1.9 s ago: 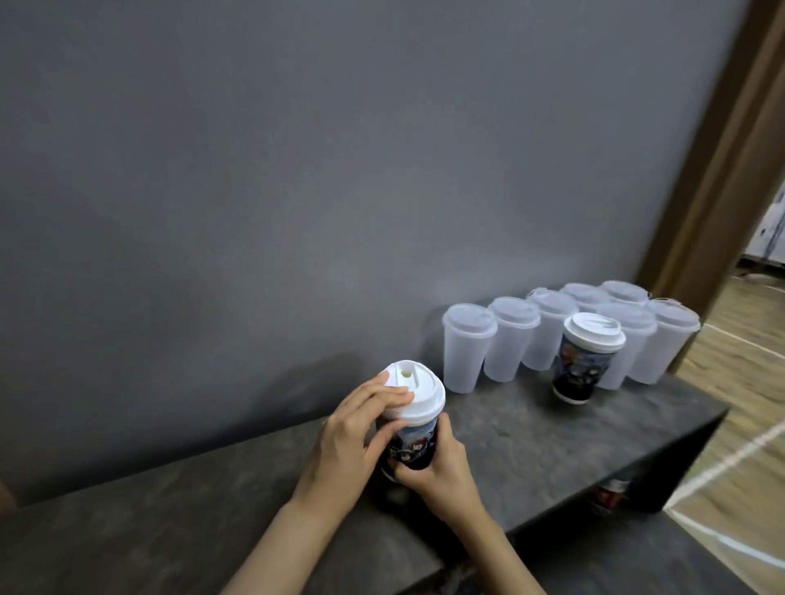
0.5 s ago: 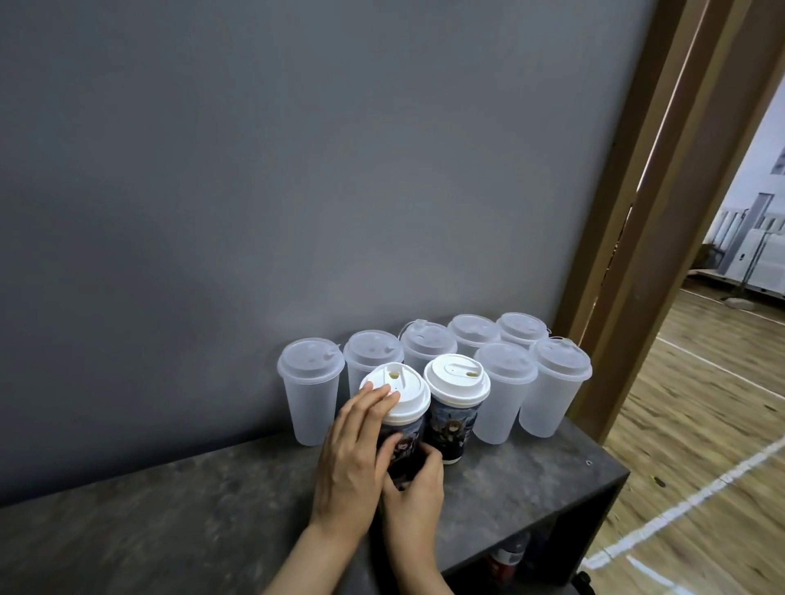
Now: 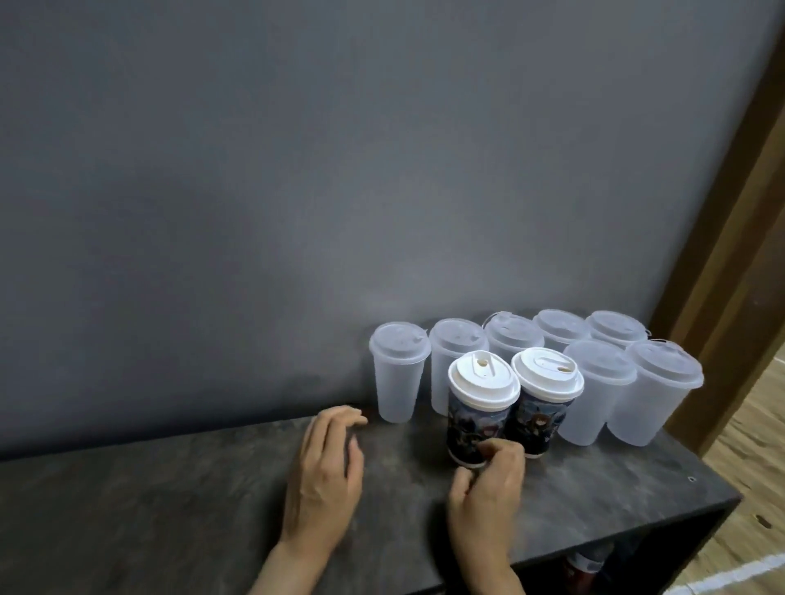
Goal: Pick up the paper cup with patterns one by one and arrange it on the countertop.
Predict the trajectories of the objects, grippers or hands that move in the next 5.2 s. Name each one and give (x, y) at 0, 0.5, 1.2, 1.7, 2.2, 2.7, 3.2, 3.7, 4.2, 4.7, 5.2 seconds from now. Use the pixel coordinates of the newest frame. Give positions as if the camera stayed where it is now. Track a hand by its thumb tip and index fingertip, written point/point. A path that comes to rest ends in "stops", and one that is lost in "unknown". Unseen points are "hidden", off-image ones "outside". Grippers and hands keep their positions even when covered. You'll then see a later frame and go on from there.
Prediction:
left hand: (350, 439)/(364, 422) outside outside outside outside outside outside outside outside outside outside
right hand: (469, 480)/(479, 453) (128, 512)/(126, 486) outside outside outside outside outside outside outside outside outside

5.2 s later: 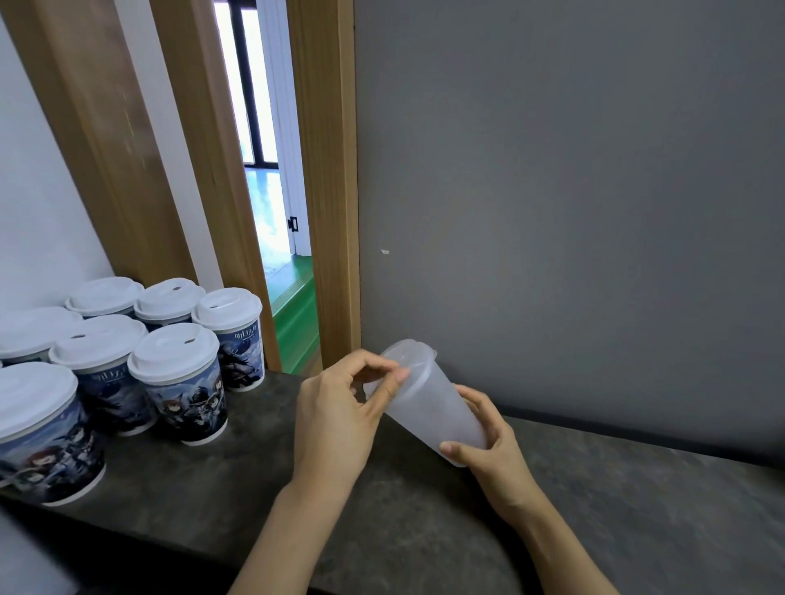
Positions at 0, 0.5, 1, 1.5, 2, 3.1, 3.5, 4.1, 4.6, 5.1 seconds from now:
translucent plastic cup with lid: (429, 401) (444, 392) (434, 399) (436, 403) (435, 404) (430, 417) (432, 411) stops
left hand: (406, 378)/(400, 365) (417, 402)/(406, 365) (424, 413)/(403, 397) (435, 392)/(421, 351) (433, 403)/(421, 353) (395, 400)/(416, 367) (421, 395)/(426, 365) (412, 392)/(412, 372) (429, 399)/(422, 364) (415, 404)/(403, 370)
right hand: (434, 450)/(446, 391) (437, 441)/(473, 388) (422, 451)/(455, 389) (416, 457)/(454, 398) (418, 460)/(455, 386) (405, 473)/(437, 392) (408, 466)/(442, 390) (407, 464)/(440, 393) stops

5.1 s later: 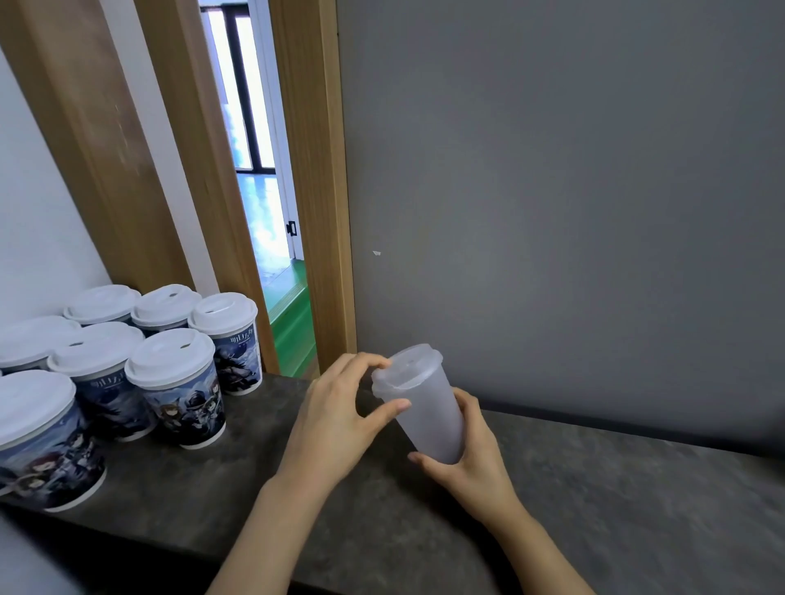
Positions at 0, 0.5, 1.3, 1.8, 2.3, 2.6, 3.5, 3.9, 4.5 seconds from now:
translucent plastic cup with lid: (421, 405) (420, 405) (613, 442) (784, 445) (784, 416) stops
left hand: (407, 402)/(395, 369) (384, 392)/(384, 363) (609, 452)/(625, 417) outside outside outside (579, 446)/(591, 430) (354, 483)/(368, 464) (585, 451)/(599, 444)
right hand: (403, 458)/(436, 389) (406, 451)/(435, 391) (577, 486)/(621, 426) (743, 494)/(784, 463) (742, 450)/outside (747, 446)/outside (709, 514)/(722, 489) (505, 467)/(510, 454) (776, 441)/outside

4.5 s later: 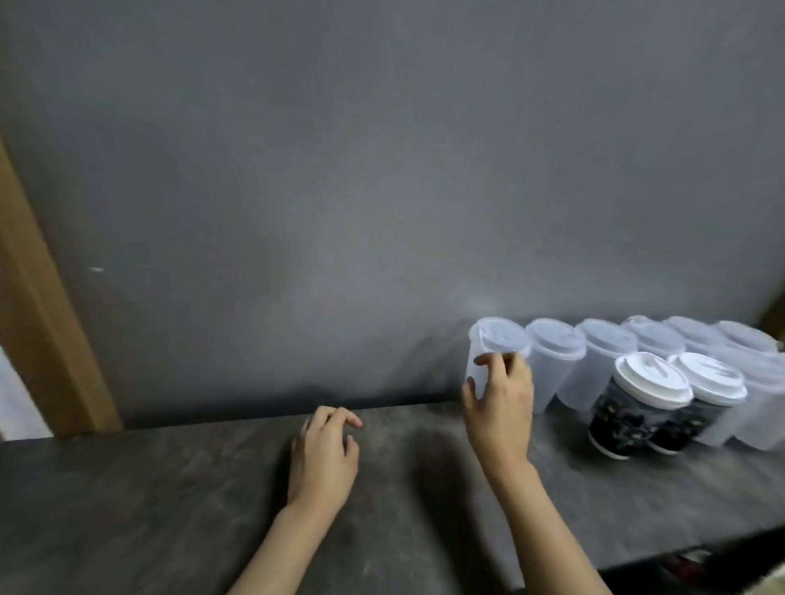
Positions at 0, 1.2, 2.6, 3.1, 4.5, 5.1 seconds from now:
patterned paper cup with white lid: hidden hidden outside (149, 445) (148, 455) (148, 456)
left hand: (348, 435)/(358, 426) (376, 457)/(380, 445) outside (49, 477)/(30, 444) (99, 482)/(87, 427) (85, 486)/(53, 431)
right hand: (470, 390)/(480, 368) (497, 381)/(500, 341) (159, 513)/(158, 502) (178, 487)/(205, 422) (138, 526)/(177, 435) (132, 529)/(191, 422)

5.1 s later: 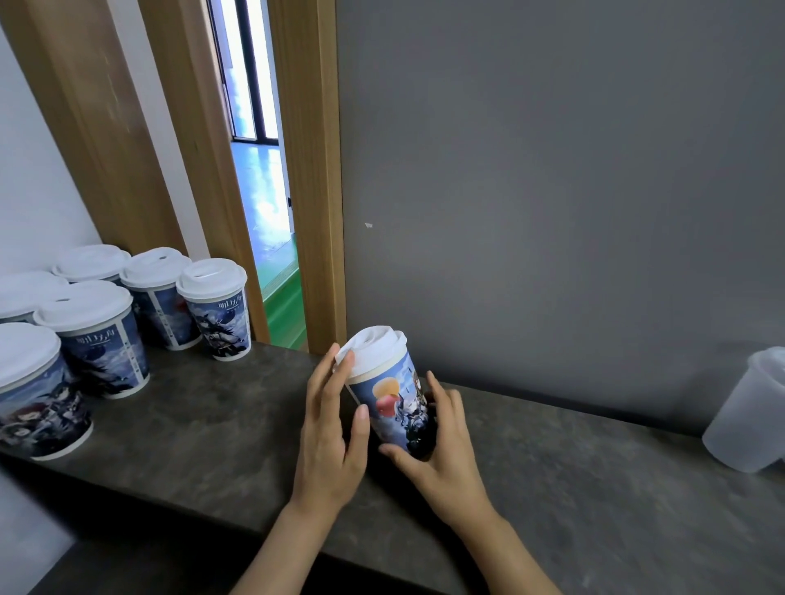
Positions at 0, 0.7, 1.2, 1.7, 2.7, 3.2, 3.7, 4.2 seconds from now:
left hand: (357, 399)/(344, 349) (356, 398)/(358, 354) (354, 399)/(344, 356) (353, 397)/(350, 352) (354, 400)/(344, 350) (358, 404)/(345, 353) (369, 409)/(369, 364) (363, 404)/(357, 359)
right hand: (381, 446)/(423, 371) (388, 454)/(419, 388) (387, 453)/(423, 374) (405, 425)/(429, 369) (399, 438)/(428, 397) (391, 448)/(429, 400) (379, 463)/(416, 388) (401, 449)/(410, 394)

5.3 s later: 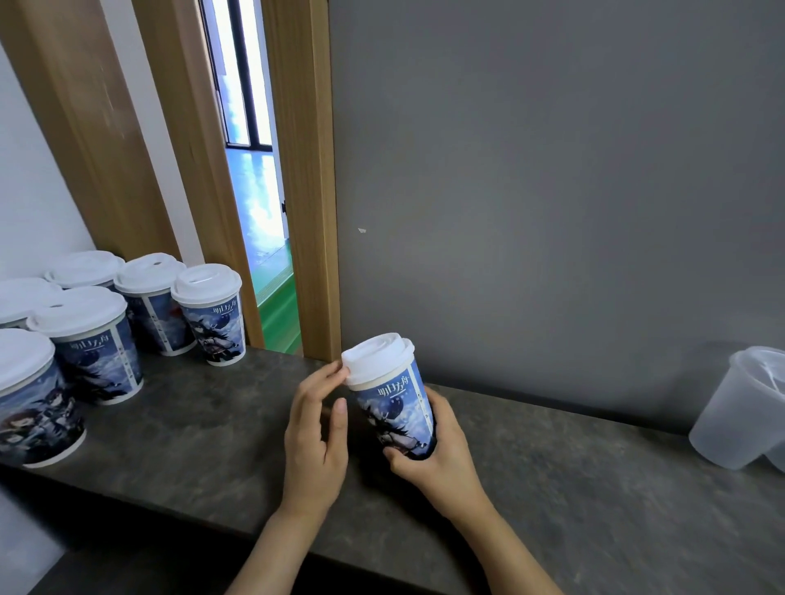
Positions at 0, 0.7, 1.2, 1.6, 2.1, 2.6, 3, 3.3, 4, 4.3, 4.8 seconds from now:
patterned paper cup with white lid: (391, 396) (531, 411) outside outside outside outside outside hidden hidden hidden hidden
patterned paper cup with white lid: (29, 399) (29, 399) (29, 399) (29, 399) (29, 399) (29, 399) (29, 399) (29, 399) outside outside (296, 385)
left hand: (339, 399)/(344, 368) (510, 409)/(513, 377) outside outside outside outside (506, 488)/(534, 489) (281, 425)/(267, 387) (50, 369)/(28, 317) (43, 378)/(21, 342) (257, 384)/(255, 352)
right hand: (385, 453)/(408, 388) (492, 464)/(533, 417) (729, 538)/outside outside outside outside (660, 511)/(660, 516) (467, 477)/(466, 471) (363, 455)/(357, 440) (298, 444)/(288, 436) (317, 433)/(345, 371)

